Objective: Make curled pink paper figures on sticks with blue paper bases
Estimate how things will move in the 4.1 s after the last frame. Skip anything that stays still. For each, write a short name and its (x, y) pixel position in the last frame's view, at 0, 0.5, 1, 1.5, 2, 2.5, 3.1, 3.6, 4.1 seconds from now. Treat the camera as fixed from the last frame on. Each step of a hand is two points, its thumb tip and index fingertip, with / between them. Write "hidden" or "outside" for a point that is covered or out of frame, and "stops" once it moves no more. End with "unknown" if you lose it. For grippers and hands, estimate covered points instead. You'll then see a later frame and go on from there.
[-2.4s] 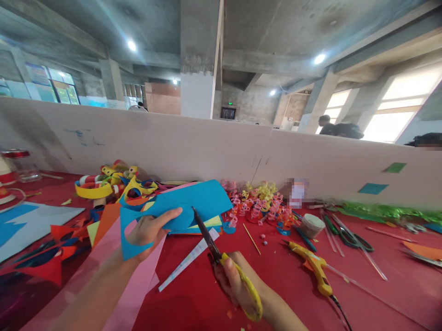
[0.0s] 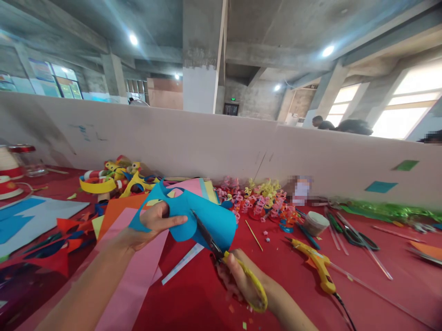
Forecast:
blue paper sheet with round holes: hidden (200, 216) (201, 216) (205, 221) (205, 224) (204, 226) (202, 229) (199, 235) (196, 234)
blue paper circle: hidden hidden hidden hidden hidden hidden (184, 228) (187, 217) (189, 214)

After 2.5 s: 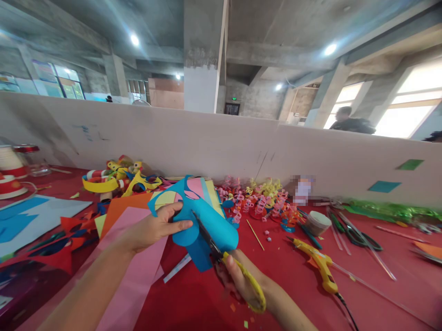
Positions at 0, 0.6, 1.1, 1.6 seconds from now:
blue paper sheet with round holes: (205, 224) (203, 228) (200, 234) (197, 232)
blue paper circle: hidden (186, 226) (189, 216) (190, 213)
left hand: (192, 223)/(187, 220) (193, 217)/(194, 198) (194, 207)/(193, 196) (199, 209)/(199, 211)
right hand: (229, 256)/(227, 278) (232, 253)/(229, 276) (234, 248)/(229, 273) (235, 251)/(229, 276)

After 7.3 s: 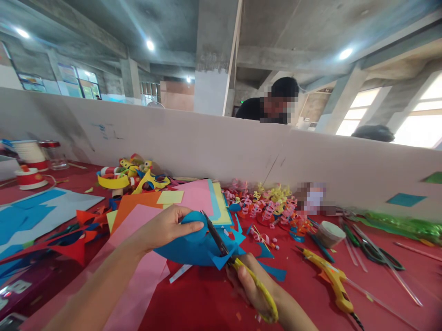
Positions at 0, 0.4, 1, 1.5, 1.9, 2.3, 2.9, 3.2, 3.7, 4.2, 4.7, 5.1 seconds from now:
blue paper sheet with round holes: (193, 245) (191, 249) (178, 209) (174, 215) stops
blue paper circle: (193, 226) (192, 224) (149, 190) (218, 261) (213, 237) (229, 248) (222, 249) (223, 250) (223, 248) (224, 250) (227, 251) (229, 247)
scissors with yellow and red handles: (231, 261) (233, 261) (235, 260) (255, 255) (248, 275) stops
long white paper strip: (180, 273) (180, 273) (180, 273) (218, 239) (216, 226) (197, 239) stops
left hand: (206, 224)/(196, 236) (203, 225)/(193, 235) (154, 187)/(145, 195) (227, 256)/(211, 266) (221, 239)/(212, 249) (238, 246)/(233, 258) (230, 244)/(226, 255) (231, 245)/(228, 257) (227, 245)/(229, 251) (228, 247)/(230, 255) (230, 248)/(230, 250) (229, 245)/(225, 242)

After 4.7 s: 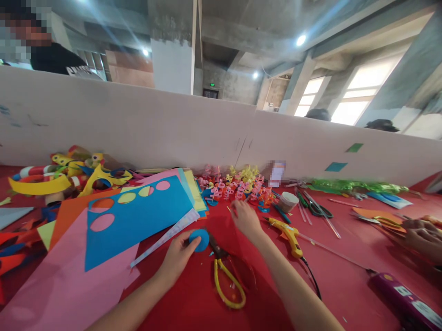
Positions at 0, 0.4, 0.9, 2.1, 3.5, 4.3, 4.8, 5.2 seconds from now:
blue paper circle: (200, 240) (202, 236) (201, 235) (200, 233) (196, 229) (199, 230) (196, 259) (194, 269)
thin yellow stick: (230, 211) (230, 211) (230, 211) (230, 211) (230, 211) (236, 216) (232, 215) (233, 247)
left hand: (202, 237)/(204, 238) (202, 235)/(198, 232) (201, 233)/(198, 231) (199, 231)/(197, 231) (197, 231)/(194, 228) (199, 232)/(196, 226) (199, 250)/(198, 253) (211, 246)/(216, 237)
right hand: (234, 210)/(231, 207) (253, 216)/(251, 218) (236, 224)/(232, 222) (288, 224)/(292, 220) (239, 217)/(236, 218) (239, 222)/(239, 222) (232, 216)/(230, 214) (226, 239)/(221, 239)

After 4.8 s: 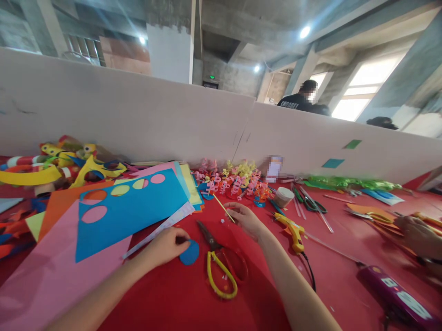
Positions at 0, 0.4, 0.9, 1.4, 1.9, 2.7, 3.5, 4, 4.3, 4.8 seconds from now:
blue paper circle: (189, 252) (187, 262) stops
scissors with yellow and red handles: (213, 248) (213, 248) (214, 250) (233, 224) (217, 228) (216, 229) (216, 229) (228, 224) (238, 223) (240, 230)
thin yellow stick: (224, 208) (219, 239) (183, 228) (177, 222) (177, 220) (181, 223) (184, 225) (180, 235) (179, 234) (190, 236)
left hand: (192, 243)/(191, 246) (204, 239)/(209, 231) (191, 221)/(192, 216) (189, 219)/(189, 215) (188, 217)/(186, 214) (190, 221)/(194, 220) (191, 223)/(196, 219) (192, 223)/(192, 221) (190, 216)/(193, 218) (190, 218)/(187, 219)
right hand: (226, 210)/(225, 208) (218, 232)/(214, 232) (222, 274)/(226, 261) (232, 235)/(237, 236) (208, 240)/(222, 241) (208, 241)/(224, 247) (209, 239)/(229, 245) (220, 227)/(238, 241) (236, 224)/(248, 234) (242, 235)/(250, 233)

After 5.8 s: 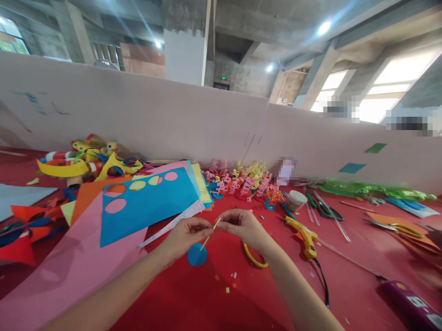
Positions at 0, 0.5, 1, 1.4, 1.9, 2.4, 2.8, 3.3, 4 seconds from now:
thin yellow stick: (210, 234) (209, 243) (206, 249) (209, 252) (206, 242) (216, 214) (214, 221) (214, 222) (210, 219)
yellow hot glue gun: (305, 233) (305, 233) (305, 233) (305, 233) (305, 233) (305, 233) (305, 233) (305, 229) (274, 211)
left hand: (215, 232)/(214, 234) (216, 231)/(214, 232) (218, 231)/(214, 235) (218, 234)/(215, 233) (215, 226)/(211, 228) (231, 215)/(230, 210) (230, 218)/(226, 215) (229, 220)/(225, 217) (225, 217)/(222, 213)
right hand: (216, 225)/(217, 226) (215, 228)/(215, 230) (216, 227)/(216, 230) (220, 223)/(219, 227) (234, 222)/(232, 220) (230, 213)/(226, 219) (281, 213)/(283, 217) (295, 233)/(304, 240) (257, 225)/(256, 223)

